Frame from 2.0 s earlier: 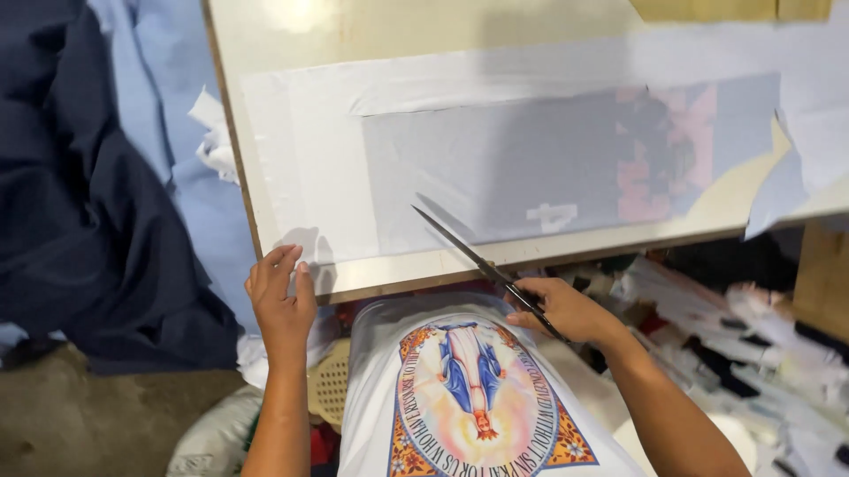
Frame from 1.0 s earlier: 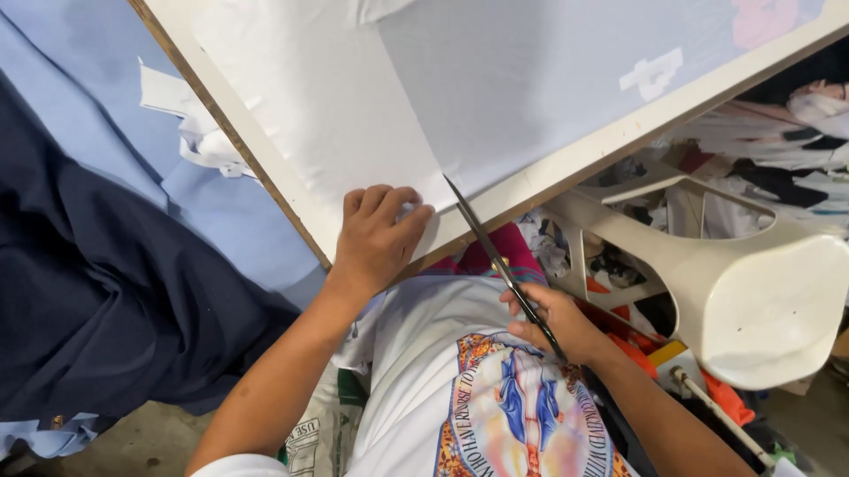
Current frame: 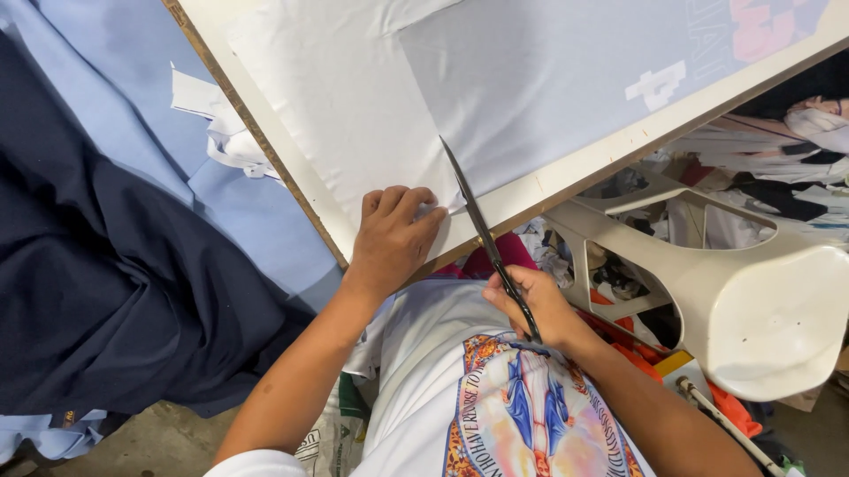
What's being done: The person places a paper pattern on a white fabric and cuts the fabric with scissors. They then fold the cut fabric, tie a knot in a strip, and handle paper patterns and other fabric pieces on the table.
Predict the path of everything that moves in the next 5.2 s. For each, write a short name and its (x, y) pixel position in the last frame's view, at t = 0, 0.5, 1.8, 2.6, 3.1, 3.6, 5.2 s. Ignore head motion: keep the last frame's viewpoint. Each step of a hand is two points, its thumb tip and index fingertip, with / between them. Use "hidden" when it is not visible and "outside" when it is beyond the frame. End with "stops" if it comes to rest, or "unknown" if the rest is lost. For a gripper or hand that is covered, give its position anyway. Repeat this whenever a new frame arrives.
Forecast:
black tailor's scissors: (487, 240) (477, 208) (440, 119) (427, 75) (507, 115) (821, 153) outside
short white fabric offcut: (345, 113) (342, 119) (342, 113) (353, 106) (339, 119) outside outside
left hand: (436, 217)/(442, 217) (437, 218)/(439, 219) (431, 221)/(434, 218) (431, 220)/(437, 219) (367, 170)/(340, 134) outside unknown
right hand: (491, 296)/(490, 289) (480, 267)/(481, 268) (429, 170)/(444, 193) (418, 121)/(431, 149) (533, 182)/(539, 178) (822, 188)/(823, 192) outside

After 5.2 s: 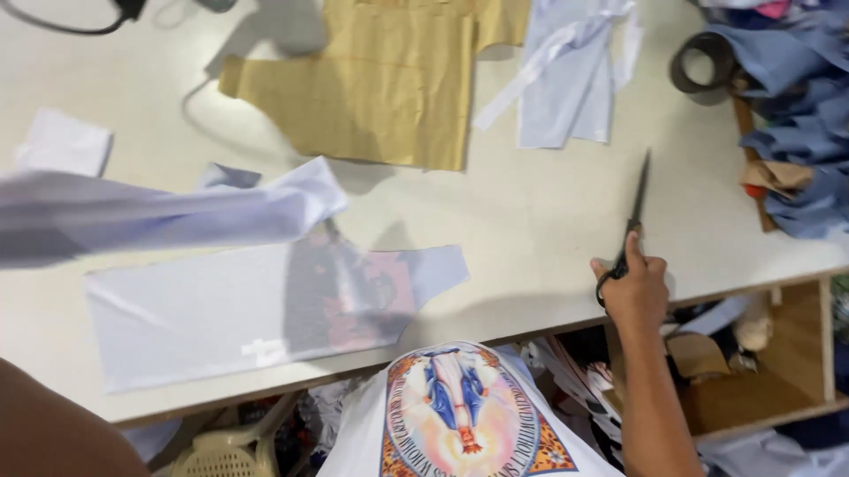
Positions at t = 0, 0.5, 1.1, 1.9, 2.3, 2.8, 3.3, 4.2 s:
navy and pink printed jersey panel numbered 04: (272, 307) (272, 307) (289, 302) (364, 272) (364, 272) (360, 274) (364, 281) (299, 248)
right hand: (596, 262)/(633, 237) (494, 277)/(503, 252) (396, 300)/(406, 259) (549, 245)/(558, 216) (579, 196)/(583, 176) (523, 245)/(514, 233) (546, 237)/(551, 234) (549, 229)/(552, 218)

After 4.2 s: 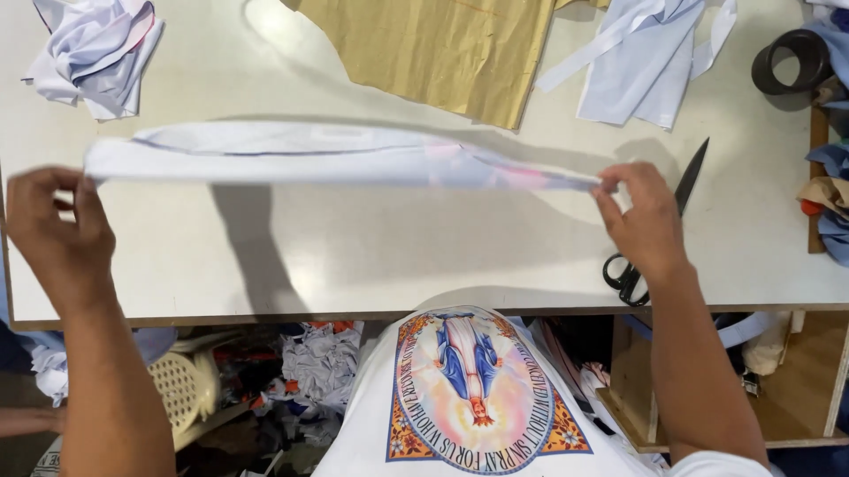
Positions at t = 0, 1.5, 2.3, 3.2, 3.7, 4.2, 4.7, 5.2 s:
navy and pink printed jersey panel numbered 04: (345, 156) (303, 270) (292, 214) (280, 216) (280, 223) (276, 220) (277, 211) (288, 215)
left hand: (79, 185)/(81, 188) (175, 329)/(172, 323) (179, 202)/(160, 183) (217, 242)/(202, 218) (220, 313)/(215, 313) (191, 343)/(191, 330) (153, 248)/(137, 227) (131, 333)/(158, 312)
right hand: (597, 191)/(603, 180) (425, 248)/(428, 243) (396, 183)/(383, 165) (444, 224)/(442, 203) (430, 305)/(437, 281) (464, 301)/(488, 276) (447, 291)/(459, 273) (472, 292)/(492, 284)

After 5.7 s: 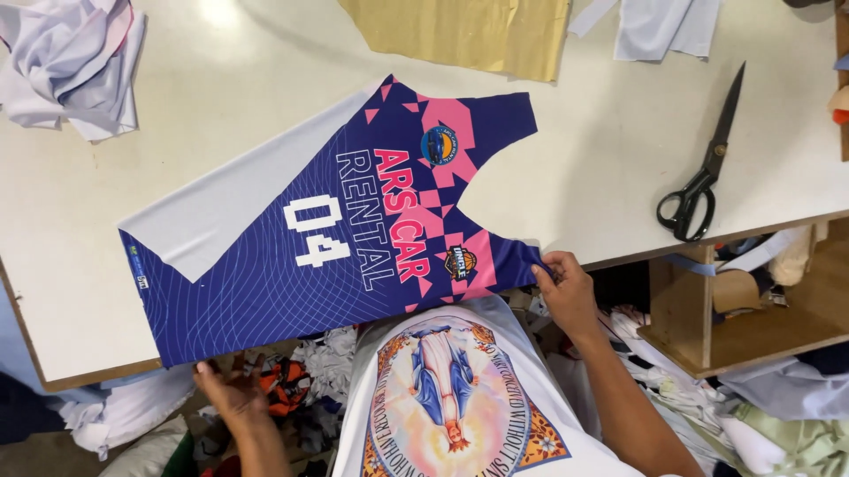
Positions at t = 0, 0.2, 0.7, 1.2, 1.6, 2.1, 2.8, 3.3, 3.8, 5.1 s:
navy and pink printed jersey panel numbered 04: (325, 228) (326, 229) (327, 230) (334, 189) (354, 219) (390, 234) (391, 234) (387, 236) (378, 212) (362, 212)
left hand: (200, 364)/(203, 354) (214, 353)/(235, 359) (191, 361)/(196, 358) (140, 227)/(151, 227) (327, 268)/(321, 242) (256, 218)/(238, 199) (334, 247)/(337, 236) (204, 201)/(204, 206) (275, 260)/(264, 249) (239, 251)/(207, 215)
right hand: (536, 269)/(543, 263) (539, 269)/(548, 254) (544, 258)/(548, 241) (517, 125)/(533, 104) (461, 201)/(473, 163) (493, 212)/(500, 186) (452, 226)/(461, 186) (454, 228)/(464, 190) (482, 180)/(493, 146) (469, 220)/(489, 172)

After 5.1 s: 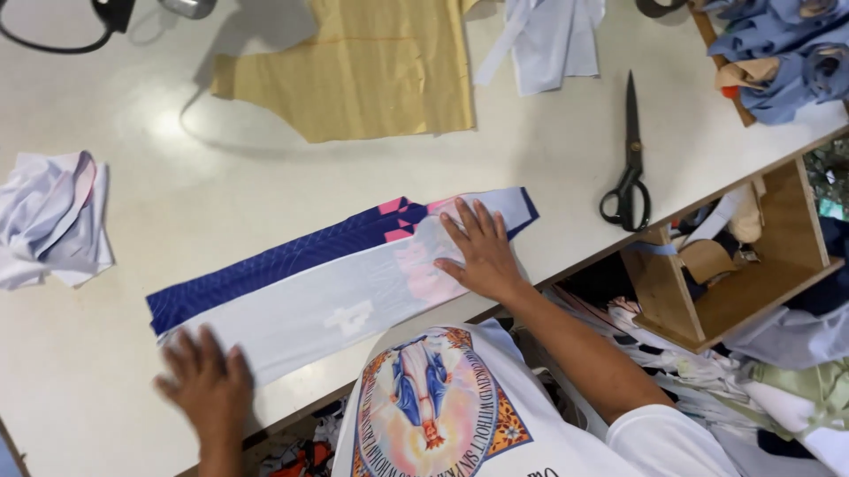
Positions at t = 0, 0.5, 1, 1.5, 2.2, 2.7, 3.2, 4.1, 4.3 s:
navy and pink printed jersey panel numbered 04: (338, 281) (355, 266) (349, 258) (349, 258) (349, 258) (349, 258) (349, 258) (350, 295) (355, 292)
folded pale blue-white fabric panel: (557, 42) (557, 42) outside (532, 55) (431, 190) (356, 319) (343, 285) (351, 299) (356, 298)
left hand: (233, 347)/(198, 321) (243, 338)/(211, 326) (336, 313)/(317, 302) (524, 142)/(520, 131) (358, 283)/(358, 283) (240, 447)/(246, 433) (185, 388)/(151, 396) (263, 341)/(250, 317) (365, 325)/(344, 287)
right hand: (438, 262)/(444, 215) (512, 132)/(515, 113) (554, 22)/(564, 17) (528, 128)/(520, 141) (584, 93)/(578, 103) (503, 197)/(477, 188) (493, 211)/(480, 186) (458, 189)/(451, 175) (499, 123)/(517, 92)

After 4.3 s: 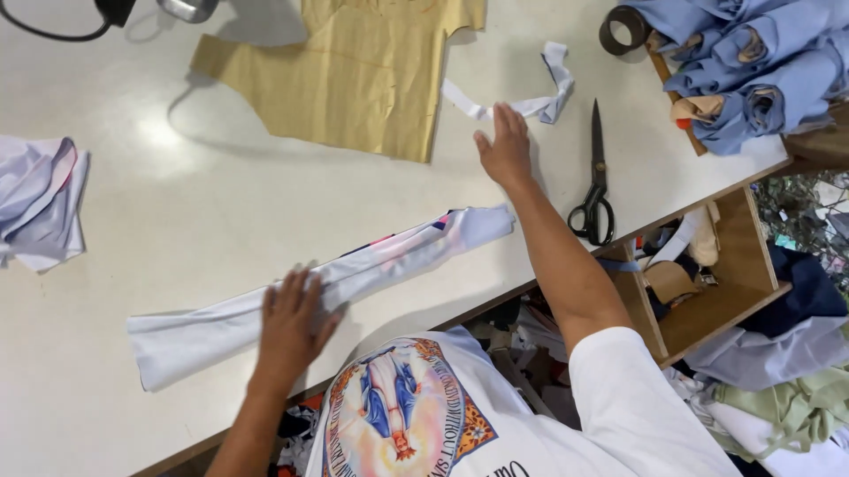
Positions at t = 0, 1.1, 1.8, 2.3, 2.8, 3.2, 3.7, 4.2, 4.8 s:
navy and pink printed jersey panel numbered 04: (332, 284) (396, 253) (402, 227) (399, 236) (332, 300) stops
folded pale blue-white fabric panel: (332, 289) (397, 257) hidden hidden hidden hidden hidden hidden hidden
narrow white fabric strip: (531, 106) (531, 106) (405, 219) (408, 238) (349, 276) (337, 277) (338, 278) (346, 287) (356, 280)
left hand: (339, 317)/(321, 277) (380, 305)/(376, 283) (339, 237)/(334, 230) (417, 253)/(413, 255) (349, 288)/(361, 289) (325, 292)/(336, 297) (326, 297)/(337, 303) (343, 304)/(350, 314) (318, 334)/(318, 333)
right hand: (479, 132)/(497, 105) (463, 147)/(440, 135) (471, 221)/(478, 223) (449, 259)/(442, 254) (357, 300)/(354, 302) (341, 271)/(331, 256) (343, 278)/(346, 285) (355, 306)/(344, 301) (363, 262)/(355, 250)

